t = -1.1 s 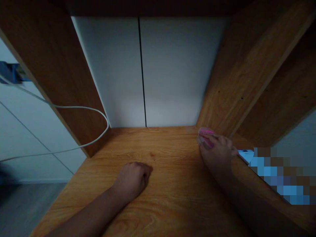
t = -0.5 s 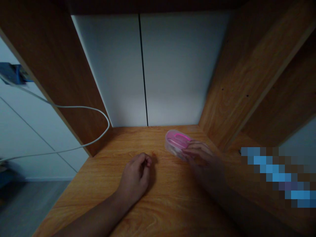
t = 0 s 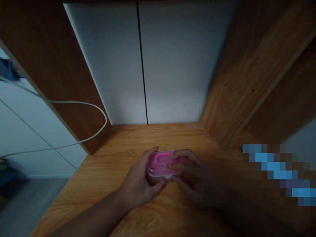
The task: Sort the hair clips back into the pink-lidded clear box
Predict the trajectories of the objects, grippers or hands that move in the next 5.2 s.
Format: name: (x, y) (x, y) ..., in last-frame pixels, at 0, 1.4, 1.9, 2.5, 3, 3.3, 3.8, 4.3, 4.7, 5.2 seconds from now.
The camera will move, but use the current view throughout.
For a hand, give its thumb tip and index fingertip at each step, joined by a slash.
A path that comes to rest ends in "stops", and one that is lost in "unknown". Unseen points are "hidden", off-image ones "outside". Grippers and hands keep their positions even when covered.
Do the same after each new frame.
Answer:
clear plastic box with pink handle: (164, 165) (166, 169) (168, 173) (166, 161) (167, 159) (167, 159) (167, 159) (169, 160) (170, 162) (168, 155)
pink oval tray: (163, 163) (167, 170) (169, 173) (166, 161) (168, 159) (167, 157) (168, 156) (169, 157) (158, 152) (131, 150)
bunch of small hair elastics: hidden hidden hidden (161, 166) (163, 161) (163, 158) (163, 157) (164, 157) (153, 152) (129, 147)
left hand: (162, 180)/(158, 149) (168, 186)/(167, 160) (172, 192)/(168, 162) unknown
right hand: (178, 177)/(169, 168) (175, 178)/(164, 161) (179, 179)/(165, 165) (176, 167)/(176, 148) (182, 157)/(181, 141) (174, 166)/(173, 145) (175, 165)/(174, 146) (176, 166)/(175, 148) (172, 171)/(172, 146) (174, 167)/(170, 161)

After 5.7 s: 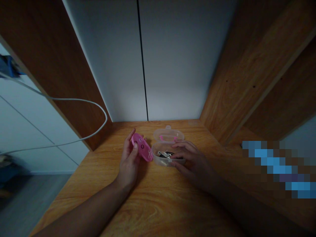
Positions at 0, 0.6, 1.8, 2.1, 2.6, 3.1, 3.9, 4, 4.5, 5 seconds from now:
clear plastic box with pink handle: (168, 150) (169, 150) (169, 150) (169, 150) (169, 150) (170, 148) (198, 136) (197, 136) (199, 138) (199, 138)
pink oval tray: (142, 147) (140, 146) (131, 146) stops
bunch of small hair elastics: (143, 148) (146, 154) (132, 195) stops
left hand: (137, 141)/(134, 131) (140, 142)/(134, 131) (132, 145)/(121, 135) (137, 147)/(130, 137) (147, 159)/(154, 162) (169, 222)/(167, 209) (154, 162)/(153, 163) (154, 158)/(156, 152) (159, 165)/(164, 160) (157, 167)/(157, 171)
right hand: (174, 162)/(170, 159) (174, 162)/(172, 161) outside outside (163, 179)/(167, 181) (171, 159)/(173, 158) (195, 135)/(197, 138) (194, 137)/(197, 138) (176, 161)/(167, 157) (160, 144)/(166, 132)

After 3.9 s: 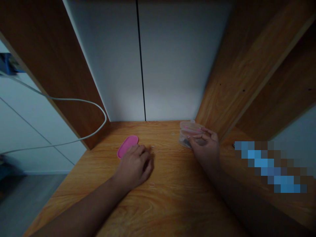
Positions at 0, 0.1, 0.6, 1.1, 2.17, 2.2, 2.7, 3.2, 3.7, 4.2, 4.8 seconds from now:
clear plastic box with pink handle: (193, 136) (192, 136) (194, 138) (194, 138) (194, 138) (194, 138) (193, 138) (163, 148) (159, 148) (158, 148) (155, 150)
left hand: (150, 161)/(150, 162) (150, 156)/(153, 151) (155, 163)/(160, 159) (153, 165)/(153, 169) (124, 140)/(125, 147) (124, 140)/(125, 147) (130, 140)/(132, 152) (149, 152)/(151, 144) (149, 155)/(150, 146) (146, 147)/(150, 147) (142, 163)/(146, 151)
right hand: (190, 135)/(192, 138) (189, 136)/(192, 138) (171, 160)/(163, 155) (157, 143)/(163, 132) (130, 199)/(122, 177) (137, 185)/(127, 169) (207, 138)/(206, 128) (170, 154)/(174, 134) (164, 165)/(172, 135) (164, 166)/(171, 135) (169, 166)/(169, 138)

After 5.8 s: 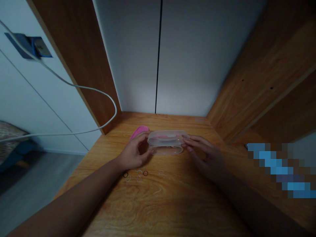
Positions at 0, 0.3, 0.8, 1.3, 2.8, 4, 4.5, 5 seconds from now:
clear plastic box with pink handle: (166, 142) (167, 143) (168, 143) (169, 144) (168, 138) (163, 131) stops
left hand: (154, 151)/(158, 139) (154, 151)/(158, 138) (154, 151)/(158, 140) (151, 151)/(156, 137) (154, 150)/(158, 138) (156, 163)/(166, 157) unknown
right hand: (189, 148)/(183, 141) (190, 149)/(183, 142) (191, 148)/(184, 143) (194, 148)/(186, 147) (185, 159)/(188, 131) (184, 155)/(174, 149) (175, 165)/(166, 158) (179, 155)/(172, 155)

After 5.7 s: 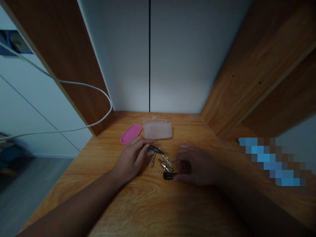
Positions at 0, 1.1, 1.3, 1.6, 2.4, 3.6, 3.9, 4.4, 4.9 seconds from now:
clear plastic box with pink handle: (158, 129) (158, 129) (158, 129) (158, 129) (158, 129) (159, 131) (159, 132) (154, 136) (154, 136)
black snap hair clip: (170, 176) (175, 156) (176, 152) (171, 158) (165, 162) (146, 137) (147, 137) (144, 133) (153, 141)
black snap hair clip: (156, 150) (157, 152) (158, 154) (163, 159) (162, 164) (146, 137) (147, 137) (144, 133) (153, 141)
left hand: (148, 145)/(155, 144) (154, 153)/(158, 145) (156, 156)/(161, 149) (160, 164)/(165, 153) (165, 171)/(166, 165) (145, 141)/(149, 138) (145, 140)/(148, 138) (141, 135)/(145, 131) (145, 137)/(147, 137)
right hand: (174, 179)/(182, 171) (170, 160)/(168, 157) (170, 157)/(169, 155) (165, 163)/(163, 154) (168, 162)/(169, 161) (172, 152)/(177, 127) (174, 153)/(169, 135) (171, 157)/(165, 139) (172, 156)/(165, 138)

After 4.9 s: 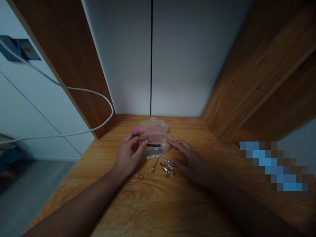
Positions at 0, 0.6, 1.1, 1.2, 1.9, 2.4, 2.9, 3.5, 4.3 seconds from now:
gold metal hair clip: (166, 169) (166, 169) (165, 170) (165, 167) (160, 152) (158, 153) (158, 153) (152, 144) (158, 150)
gold metal hair clip: (169, 164) (170, 164) (172, 166) (171, 167) (172, 159) (170, 159) (169, 157) (168, 158) (170, 155)
left hand: (146, 141)/(148, 140) (148, 144)/(150, 141) (153, 156)/(158, 153) (159, 165)/(163, 160) (157, 156)/(158, 147) (153, 154)/(158, 145) (153, 153)/(159, 151) (148, 149)/(152, 142) (160, 162)/(161, 150)
right hand: (173, 160)/(167, 142) (167, 177)/(166, 163) (172, 170)/(169, 169) (171, 170)/(169, 169) (173, 163)/(167, 157) (172, 161)/(169, 155) (175, 161)/(165, 157) (173, 160)/(171, 156) (174, 154)/(173, 149)

